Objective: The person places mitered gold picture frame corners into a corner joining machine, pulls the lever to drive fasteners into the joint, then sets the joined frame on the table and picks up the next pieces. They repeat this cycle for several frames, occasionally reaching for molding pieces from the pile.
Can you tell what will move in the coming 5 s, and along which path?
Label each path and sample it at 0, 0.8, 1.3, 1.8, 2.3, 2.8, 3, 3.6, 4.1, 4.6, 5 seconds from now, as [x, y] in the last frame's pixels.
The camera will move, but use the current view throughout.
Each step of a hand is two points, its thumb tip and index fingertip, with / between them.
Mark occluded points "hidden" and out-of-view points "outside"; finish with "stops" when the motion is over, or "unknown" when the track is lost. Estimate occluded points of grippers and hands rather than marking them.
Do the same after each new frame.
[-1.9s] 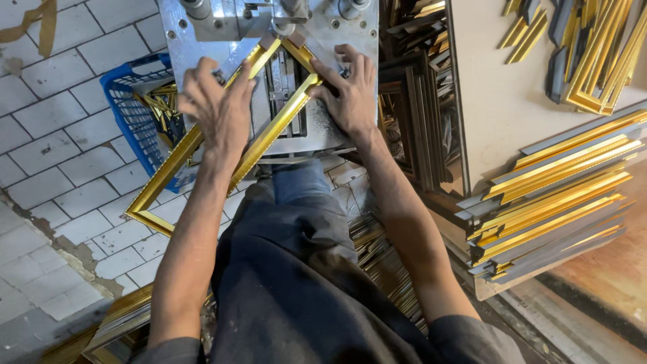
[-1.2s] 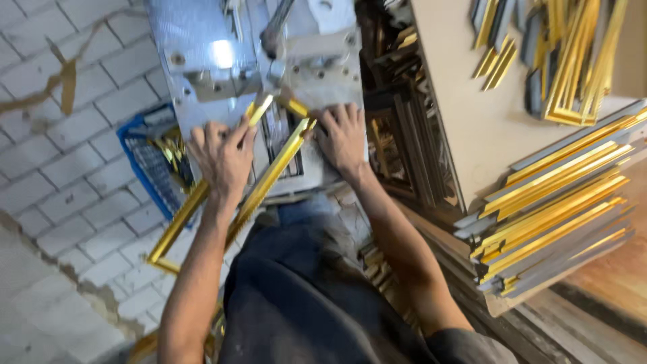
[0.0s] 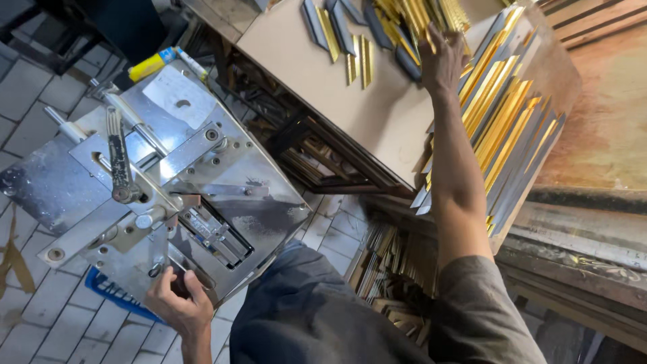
short gold molding piece: [366, 61] [269, 189] [204, 275] [185, 229] [178, 204] [179, 206] [178, 209] [250, 120] hidden hidden hidden
long gold molding strip: hidden hidden [480, 148] [319, 215] [270, 197] [274, 196] [275, 196] [324, 152] [379, 52] stops
short gold molding piece: [351, 65] [351, 65] [351, 65] [351, 65] [351, 65] [351, 65] [351, 65] [351, 65] [351, 65] [339, 110] [363, 73]
left hand: [191, 272]/[170, 268] [236, 231]/[248, 221] [201, 281]/[193, 278] [187, 255]/[181, 246] [184, 227]/[167, 225] [184, 226]/[171, 231] [184, 225]/[161, 229] [151, 250]/[145, 248] [147, 250]/[135, 247] [232, 239]/[218, 235] [202, 249]/[187, 245]
right hand: [421, 34]/[436, 16] [291, 260]/[285, 244] [458, 151]/[471, 147] [343, 216]/[310, 214] [235, 198]/[227, 185] [228, 198]/[225, 190] [226, 197]/[222, 188] [366, 195]/[362, 188] [344, 66]/[357, 61] [346, 124]/[353, 128] [371, 78]/[377, 80]

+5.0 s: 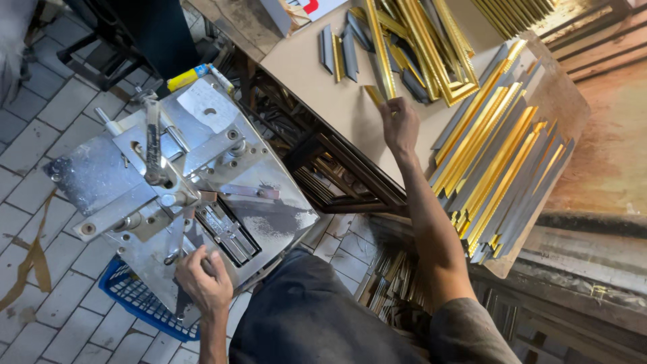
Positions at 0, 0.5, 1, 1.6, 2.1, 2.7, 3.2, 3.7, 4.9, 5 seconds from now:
short gold molding piece: hidden hidden hidden hidden hidden hidden hidden hidden [348, 111] [296, 156]
long gold molding strip: [380, 45] [380, 45] [380, 45] [380, 45] [380, 45] [380, 45] [380, 45] [380, 45] [300, 224] [268, 263]
short gold molding piece: [375, 98] [287, 177] [198, 257] [201, 275] [204, 240] [192, 213] [194, 216] [191, 238] outside outside
long gold molding strip: hidden hidden [504, 173] [491, 181] [341, 192] [285, 203] [290, 205] [284, 212] [243, 305] [223, 348]
left hand: [215, 253]/[202, 248] [232, 248]/[246, 231] [214, 278]/[202, 275] [206, 290]/[200, 281] [208, 258]/[202, 250] [202, 228]/[187, 228] [198, 231]/[188, 234] [202, 251]/[192, 254] [245, 287]/[227, 300] [233, 322]/[215, 339]
right hand: [382, 102]/[388, 104] [291, 247]/[286, 240] [480, 189]/[498, 188] [478, 185]/[492, 187] [386, 224]/[381, 223] [250, 206]/[243, 195] [244, 204]/[245, 199] [299, 217]/[294, 188] [271, 270]/[269, 270] [282, 239]/[293, 204]

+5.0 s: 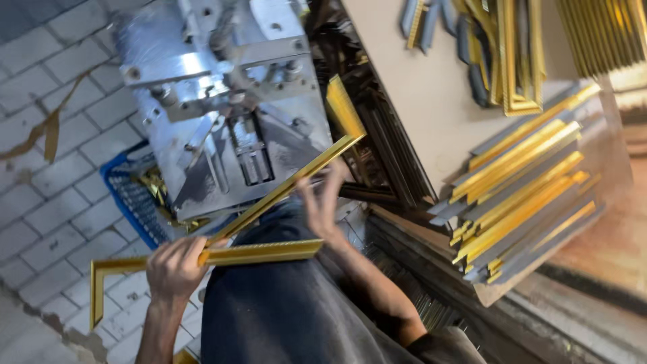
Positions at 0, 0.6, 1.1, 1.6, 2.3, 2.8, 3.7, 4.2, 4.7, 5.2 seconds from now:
short gold molding piece: [344, 107] [275, 134] [261, 119] [261, 121] [282, 134] [238, 181] [142, 285] [140, 286] [138, 287] hidden
long gold molding strip: [283, 190] [245, 231] [239, 196] [233, 202] [226, 221] [211, 213] [178, 197] [180, 198] [180, 194] [356, 87]
short gold molding piece: [96, 293] [129, 317] [141, 283] [141, 279] [129, 275] [177, 216] [257, 118] [257, 119] [262, 118] [435, 148]
long gold molding strip: [207, 258] [185, 222] [182, 195] [184, 198] [197, 185] [89, 346] [230, 204] [231, 207] [229, 209] [306, 130]
left hand: [224, 239]/[203, 247] [203, 218]/[195, 196] [220, 158]/[215, 139] [228, 153]/[219, 141] [156, 290]/[148, 284] outside [225, 143]/[214, 138] [223, 144]/[198, 128] [213, 171]/[166, 147] [158, 222]/[127, 222]
right hand: [299, 181]/[320, 154] [284, 175]/[280, 155] [271, 148]/[275, 117] [277, 145]/[284, 126] [269, 147]/[281, 131] [276, 137]/[279, 109] [263, 141]/[270, 117] [263, 144]/[284, 134] [274, 145]/[278, 116] [362, 150]/[359, 139]

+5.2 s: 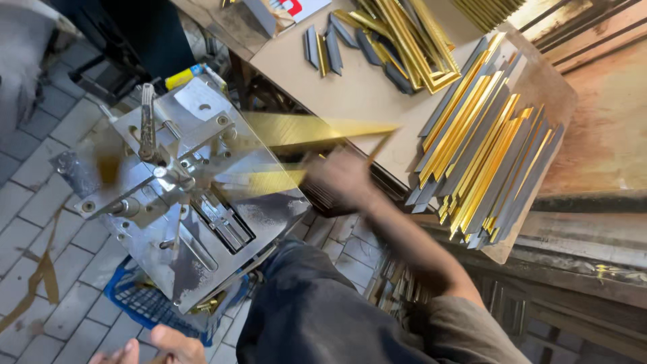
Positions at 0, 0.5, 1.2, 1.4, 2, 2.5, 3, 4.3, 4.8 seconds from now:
long gold molding strip: [288, 128] [435, 43] hidden hidden hidden hidden hidden hidden hidden
short gold molding piece: [379, 149] [450, 80] hidden hidden hidden hidden hidden hidden hidden
long gold molding strip: [263, 182] [409, 56] hidden hidden hidden hidden hidden hidden hidden
short gold molding piece: hidden hidden [358, 34] [287, 161] [234, 201] [193, 232] [190, 205] [211, 230] hidden
long gold molding strip: hidden hidden hidden hidden [482, 151] [326, 161] [278, 193] [295, 215] [361, 48]
left hand: [162, 324]/[133, 337] [203, 263]/[186, 260] [194, 258]/[180, 259] [231, 253]/[219, 234] [188, 263]/[191, 255] [200, 255]/[200, 248] [198, 218]/[182, 214] [189, 235]/[180, 239] [160, 249]/[148, 253]
right hand: [320, 177]/[311, 170] [373, 54]/[380, 30] [357, 52]/[364, 48] [292, 180]/[293, 172] [456, 157]/[479, 154] [385, 189]/[372, 177] [284, 199]/[272, 187] [330, 225]/[317, 211] [360, 82]/[368, 63]

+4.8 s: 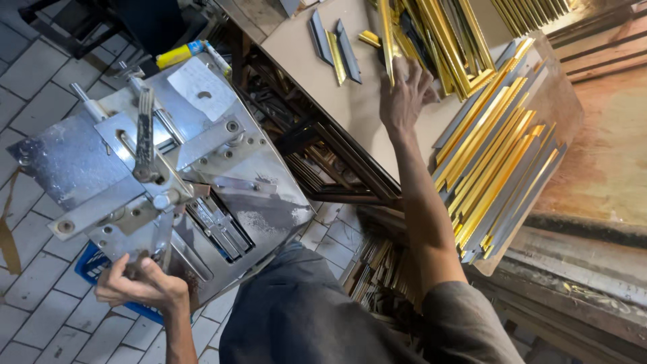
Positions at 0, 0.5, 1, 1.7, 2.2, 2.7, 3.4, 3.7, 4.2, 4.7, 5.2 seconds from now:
long gold molding strip: [387, 40] [390, 63] [390, 63] [390, 63] [390, 63] [390, 63] [390, 63] [390, 63] [390, 63] [390, 63] [385, 78]
short gold molding piece: [348, 51] [273, 150] [197, 249] [188, 256] [210, 255] [187, 221] [184, 200] [187, 206] [181, 197] [192, 351] [171, 352]
long gold molding strip: hidden hidden hidden [512, 146] [566, 192] [303, 209] [282, 197] [286, 203] [287, 198] [253, 267] [253, 284]
left hand: [146, 258]/[131, 258] [194, 258]/[167, 245] [200, 248]/[212, 243] [199, 265]/[205, 254] [217, 269]/[202, 261] [190, 245]/[183, 232] [191, 219]/[174, 222] [190, 222]/[177, 230] [184, 226]/[174, 221] [248, 257]/[246, 245] [255, 261]/[241, 263]
right hand: [380, 78]/[393, 58] [349, 112]/[343, 105] [451, 166]/[479, 165] [506, 185]/[496, 189] [553, 181]/[560, 167] [361, 236]/[346, 222] [236, 196]/[231, 184] [236, 199]/[231, 189] [251, 204]/[242, 182] [331, 184]/[338, 163] [381, 101]/[375, 109]

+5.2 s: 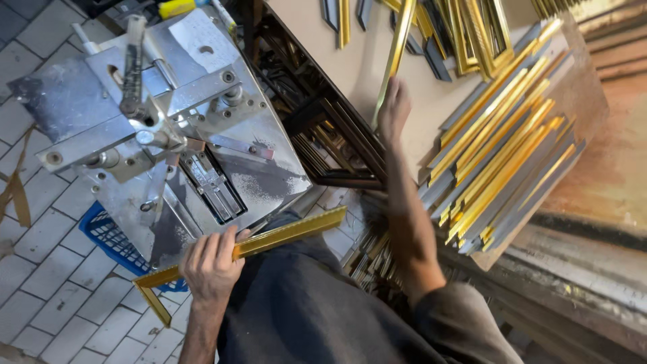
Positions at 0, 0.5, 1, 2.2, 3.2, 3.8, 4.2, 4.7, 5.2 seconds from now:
short gold molding piece: hidden outside [235, 147] [220, 150] [227, 156] outside [171, 347] [140, 338] [139, 345]
long gold molding strip: [397, 51] [326, 105] [239, 242] [216, 238] [203, 240] [146, 272] [174, 248] [156, 242] [151, 254]
short gold molding piece: [154, 302] [153, 291] outside [141, 348] [120, 320] [221, 180] [210, 149] [212, 143] [217, 150]
long gold molding strip: [243, 248] [256, 223] [218, 304] [161, 247] [158, 216] [200, 273] [227, 255] [211, 235] [205, 248]
left hand: [247, 226]/[232, 226] [250, 213]/[242, 197] [218, 298]/[209, 295] [193, 186]/[178, 176] [137, 328]/[146, 308] [190, 166]/[190, 161] [197, 195]/[182, 183] [184, 178]/[168, 169] [181, 180]/[169, 173]
right hand: [392, 75]/[385, 85] [277, 180]/[270, 181] [257, 203]/[245, 173] [234, 179]/[244, 149] [239, 167]/[231, 135] [239, 169]/[226, 131] [229, 172]/[228, 149] [233, 173]/[241, 141] [230, 180]/[233, 140]

